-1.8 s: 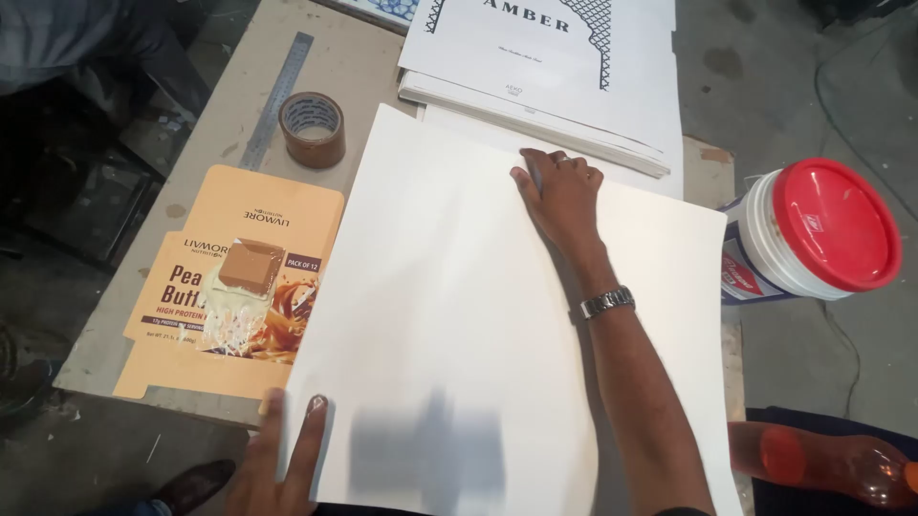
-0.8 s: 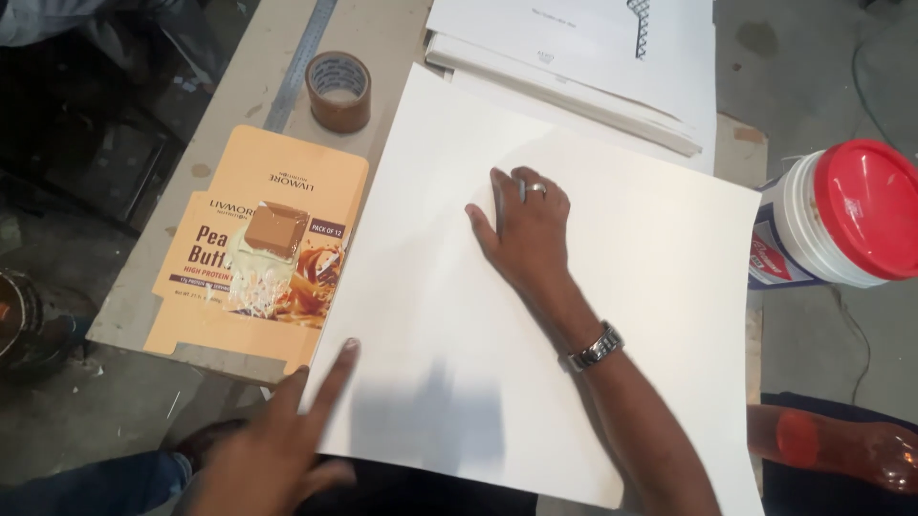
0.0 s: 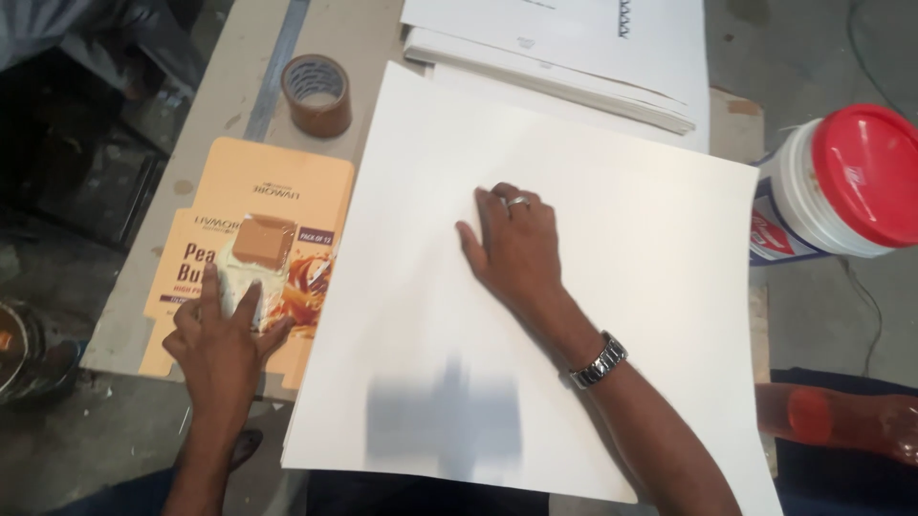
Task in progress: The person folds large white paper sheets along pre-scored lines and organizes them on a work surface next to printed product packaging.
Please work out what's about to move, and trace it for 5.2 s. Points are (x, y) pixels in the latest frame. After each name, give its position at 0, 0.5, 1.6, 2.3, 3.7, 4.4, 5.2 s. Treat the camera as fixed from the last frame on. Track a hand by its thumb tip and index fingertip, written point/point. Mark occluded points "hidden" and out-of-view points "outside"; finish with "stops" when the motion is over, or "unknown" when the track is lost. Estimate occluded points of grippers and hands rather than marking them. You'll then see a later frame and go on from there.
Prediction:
left hand: (288, 325)/(255, 293) (324, 162)/(325, 122) (373, 76)/(393, 58) (362, 128)/(382, 118) (284, 411)/(309, 403) (276, 440)/(281, 454) (370, 101)/(394, 83)
right hand: (463, 227)/(482, 191) (463, 240)/(481, 195) stops

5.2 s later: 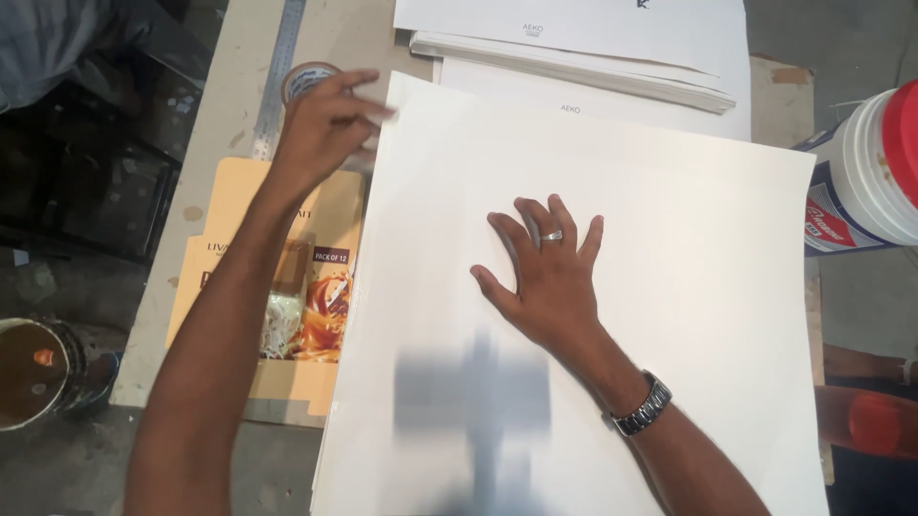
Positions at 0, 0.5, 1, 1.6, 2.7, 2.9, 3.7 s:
large white paper sheet with AMBER print on one side: (577, 315) (577, 315) (577, 315) (577, 315) (577, 315) (577, 315) (635, 168)
left hand: (364, 125)/(388, 104) (336, 440)/(330, 397) (281, 475)/(323, 463) (315, 365)/(347, 351) (354, 416)/(352, 372) outside/(467, 427) outside
right hand: (476, 273)/(497, 221) (481, 276)/(501, 222) (486, 277)/(505, 268) (484, 306)/(495, 255) (468, 345)/(487, 281) (481, 358)/(485, 303) (607, 272)/(618, 220)

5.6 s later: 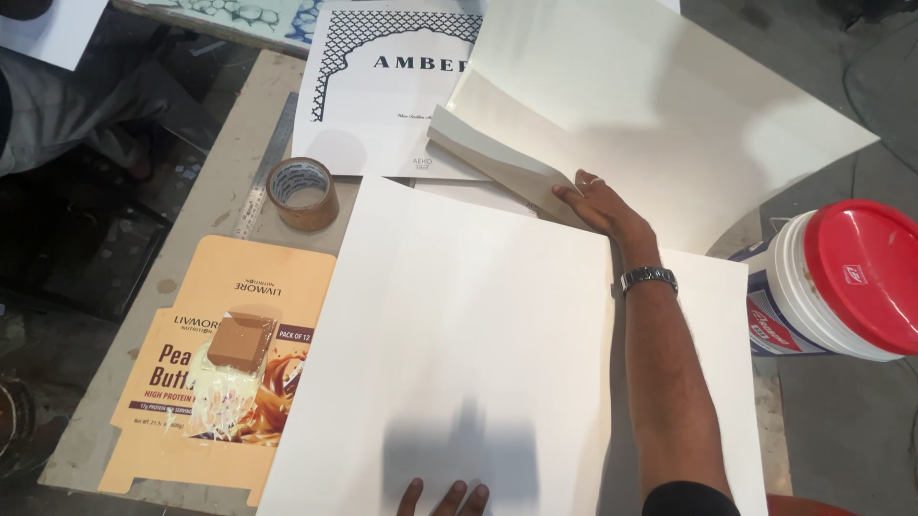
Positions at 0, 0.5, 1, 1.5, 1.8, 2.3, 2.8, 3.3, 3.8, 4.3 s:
large white paper sheet with AMBER print on one side: (638, 115) (619, 80) (53, 286) stops
right hand: (558, 184)/(578, 178) (572, 193)/(581, 167) (545, 211)/(546, 195) (452, 376)/(450, 343) (441, 374)/(447, 336) (430, 386)/(448, 336) stops

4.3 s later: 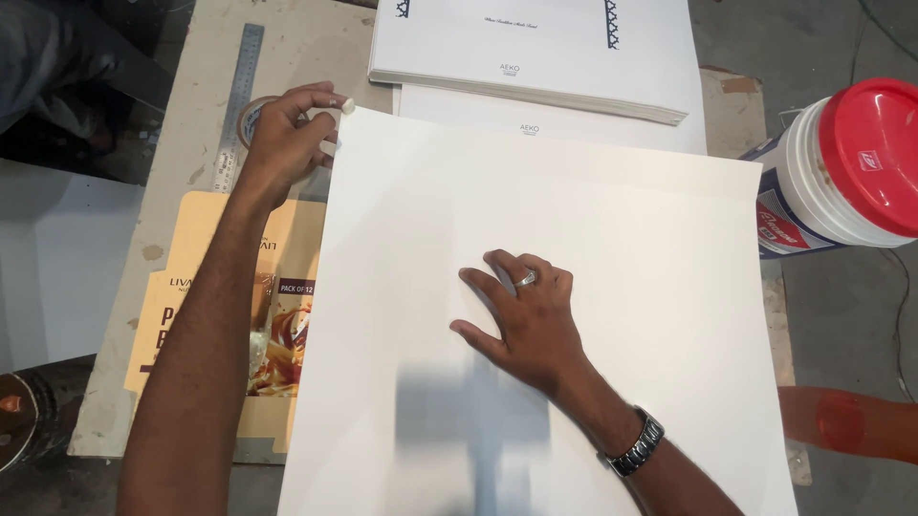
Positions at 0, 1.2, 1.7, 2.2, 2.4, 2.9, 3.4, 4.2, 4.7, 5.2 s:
left hand: (330, 124)/(344, 110) (305, 254)/(329, 237) (290, 451)/(312, 438) outside (262, 477)/(293, 469) (271, 493)/(301, 474) (280, 335)/(314, 298) (309, 135)/(345, 110) (317, 195)/(348, 181) (299, 429)/(321, 417)

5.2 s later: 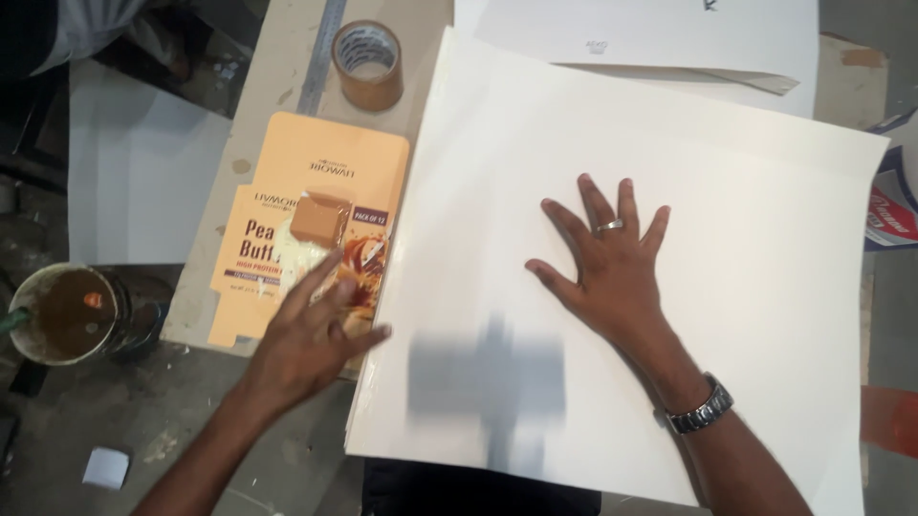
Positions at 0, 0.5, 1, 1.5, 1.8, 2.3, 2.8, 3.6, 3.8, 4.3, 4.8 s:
left hand: (362, 342)/(385, 333) (318, 425)/(366, 431) (385, 80)/(440, 74) (396, 53)/(440, 54) (394, 50)/(446, 43) (314, 406)/(355, 402) (487, 439)/(523, 393) (321, 317)/(312, 281) (322, 310)/(314, 278) (390, 174)/(416, 144) (415, 139)/(440, 128)
right hand: (530, 269)/(548, 209) (532, 268)/(552, 211) (526, 270)/(546, 211) (526, 272)/(547, 210) (531, 268)/(556, 230) (533, 270)/(554, 233) (546, 374)/(561, 307) (542, 493)/(540, 378) stops

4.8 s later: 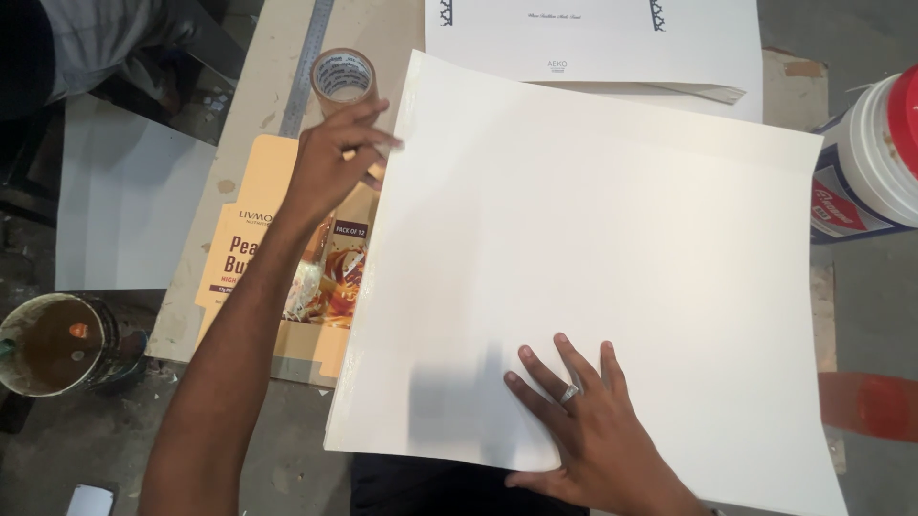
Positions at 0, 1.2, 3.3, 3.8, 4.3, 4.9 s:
large white paper sheet with AMBER print on one side: (591, 280) (591, 280) outside outside (556, 0) (556, 0)
left hand: (373, 150)/(397, 138) (459, 473)/(499, 378) unknown
right hand: (507, 485)/(508, 373) (514, 509)/(516, 396) (560, 49)/(562, 62) (547, 70)/(554, 44) (499, 250)/(498, 231) (505, 306)/(500, 271)

